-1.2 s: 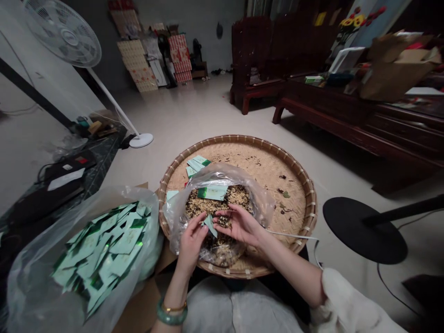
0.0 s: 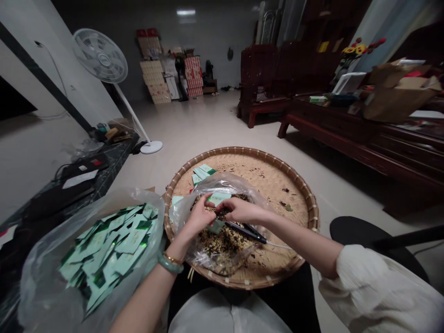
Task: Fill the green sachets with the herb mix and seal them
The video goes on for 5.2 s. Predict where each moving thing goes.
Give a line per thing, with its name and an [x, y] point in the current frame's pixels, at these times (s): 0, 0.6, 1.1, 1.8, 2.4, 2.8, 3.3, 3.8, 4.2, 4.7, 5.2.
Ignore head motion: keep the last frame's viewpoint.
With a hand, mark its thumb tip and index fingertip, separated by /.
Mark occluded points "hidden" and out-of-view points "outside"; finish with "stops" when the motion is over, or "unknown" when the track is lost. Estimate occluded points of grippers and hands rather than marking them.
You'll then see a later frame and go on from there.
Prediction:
green sachet: [216, 225] [215, 226] [213, 224] [214, 226] [213, 225] [211, 223] [208, 230] [207, 232] [211, 237] [211, 245] [208, 249]
left hand: [216, 216]/[214, 194] [212, 217]/[212, 197] [211, 213]/[205, 198] [214, 216]/[207, 201] [213, 217]/[207, 201] [209, 221]/[205, 202] [209, 239]/[214, 217] [208, 244]/[212, 224] [215, 247]/[214, 226] [218, 257]/[221, 242] [216, 250]/[221, 238]
right hand: [227, 220]/[216, 217] [221, 215]/[212, 217] [243, 211]/[236, 207] [237, 210]/[233, 207] [220, 220]/[212, 218] [216, 231]/[218, 230] [216, 245]/[214, 245] [220, 247]/[217, 251] [222, 241]/[221, 239] [218, 252]/[217, 250] [220, 248]/[220, 253]

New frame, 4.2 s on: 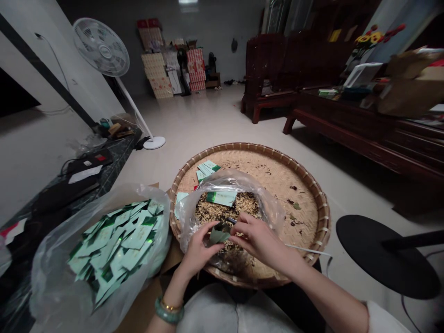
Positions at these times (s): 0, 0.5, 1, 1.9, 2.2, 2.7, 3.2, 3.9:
green sachet: [219, 236] [218, 244] [216, 248] [217, 249] [217, 243] [214, 251] [218, 251] [214, 245]
left hand: [223, 246]/[221, 224] [226, 256]/[229, 241] [224, 249]/[229, 236] [221, 239]/[227, 242] [228, 246]/[227, 239] [220, 250]/[226, 238] [213, 250]/[226, 236] [216, 248]/[222, 234]
right hand: [231, 240]/[229, 238] [226, 251]/[225, 249] [230, 248]/[229, 253] [216, 238]/[222, 237] [219, 228]/[223, 230] [224, 251]/[222, 251] [224, 247]/[224, 248] [228, 228]/[222, 228]

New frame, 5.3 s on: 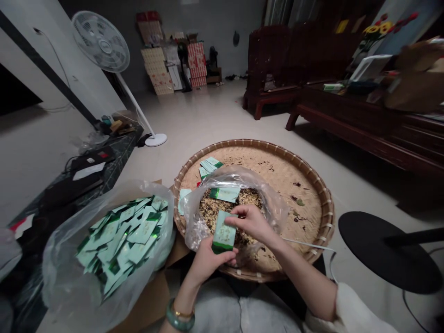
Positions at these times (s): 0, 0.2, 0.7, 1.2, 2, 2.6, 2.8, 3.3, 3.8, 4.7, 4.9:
green sachet: [224, 232] [224, 232] [227, 246] [218, 235] [220, 236] [227, 245] [228, 246] [229, 243] [228, 243] [223, 239] [227, 242]
black corded heat sealer: [261, 225] [261, 225] [261, 225] [249, 222] [253, 214] [245, 224] [246, 224] [248, 222] [248, 220] [253, 216] [252, 221]
left hand: [237, 253]/[231, 245] [232, 250]/[229, 242] [240, 250]/[234, 247] [228, 233]/[227, 234] [231, 235]/[226, 234] [243, 248]/[234, 243] [234, 237]/[233, 241] [227, 231]/[234, 238] [227, 231]/[233, 240] [222, 229]/[229, 239] [225, 232]/[232, 243]
right hand: [223, 222]/[228, 225] [226, 219]/[230, 223] [215, 225]/[224, 230] [249, 227]/[245, 210] [250, 212]/[248, 223] [242, 232]/[235, 228] [242, 231]/[237, 229] [246, 227]/[244, 230] [245, 226]/[242, 226] [251, 222]/[250, 221] [248, 223]/[250, 223]

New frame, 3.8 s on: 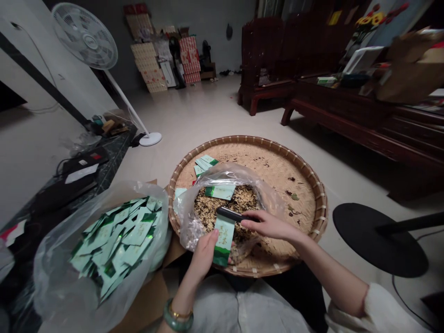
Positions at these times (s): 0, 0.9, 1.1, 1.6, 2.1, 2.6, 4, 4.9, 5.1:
green sachet: [219, 191] [219, 191] [219, 191] [219, 191] [219, 191] [224, 215] [223, 228] [226, 234] [226, 232]
left hand: [221, 229]/[228, 237] [216, 227]/[224, 237] [219, 230]/[227, 240] [203, 232]/[212, 236] [176, 231]/[185, 217] [212, 230]/[202, 212] [213, 229]/[215, 227] [219, 241]/[225, 223] [220, 240]/[224, 221]
right hand: [239, 223]/[236, 223] [246, 218]/[245, 217] [243, 219]/[245, 220] [223, 206]/[224, 214] [228, 197]/[229, 192] [229, 199]/[222, 200] [227, 232]/[228, 233] [229, 230]/[220, 238] [230, 228]/[223, 235]

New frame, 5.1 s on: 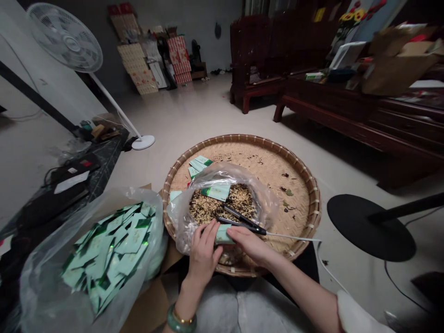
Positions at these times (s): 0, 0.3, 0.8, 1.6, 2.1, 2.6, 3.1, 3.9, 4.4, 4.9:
green sachet: [222, 234] [213, 230] [199, 233] [191, 234] [192, 234] [195, 231] [210, 226] stops
left hand: [217, 243]/[220, 223] [210, 238]/[211, 221] [201, 235]/[198, 221] [196, 235]/[189, 222] [197, 235]/[190, 221] [201, 234]/[195, 219] [210, 232]/[209, 215] [213, 232]/[210, 216] stops
right hand: [226, 230]/[219, 237] [235, 219]/[228, 227] [230, 218]/[218, 206] [214, 235]/[205, 219] [211, 241]/[204, 232] [219, 225]/[212, 220] [224, 221]/[215, 219] [223, 221]/[214, 219] [226, 222]/[220, 226] [222, 220]/[216, 224]

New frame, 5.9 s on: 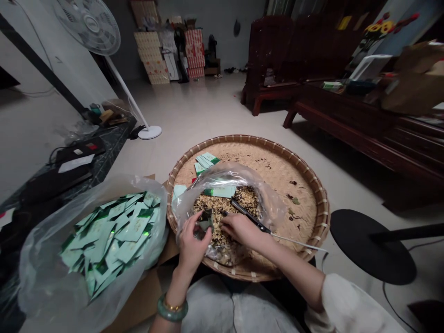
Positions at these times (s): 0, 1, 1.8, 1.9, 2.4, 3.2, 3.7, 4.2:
green sachet: [203, 225] [205, 225] [211, 228] [211, 226] [221, 228] [221, 241] [225, 241] [216, 232]
left hand: [206, 226]/[201, 212] [207, 230]/[204, 215] [212, 233]/[210, 218] [211, 233]/[209, 218] [214, 240]/[214, 226] [212, 239]/[222, 235] [208, 241]/[221, 233] [210, 236]/[214, 229]
right hand: [224, 229]/[224, 231] [220, 212]/[214, 207] [215, 229]/[215, 220] [214, 232]/[214, 225] [231, 217]/[231, 222] [238, 252]/[229, 254] [236, 236]/[235, 242] [236, 228]/[235, 233]

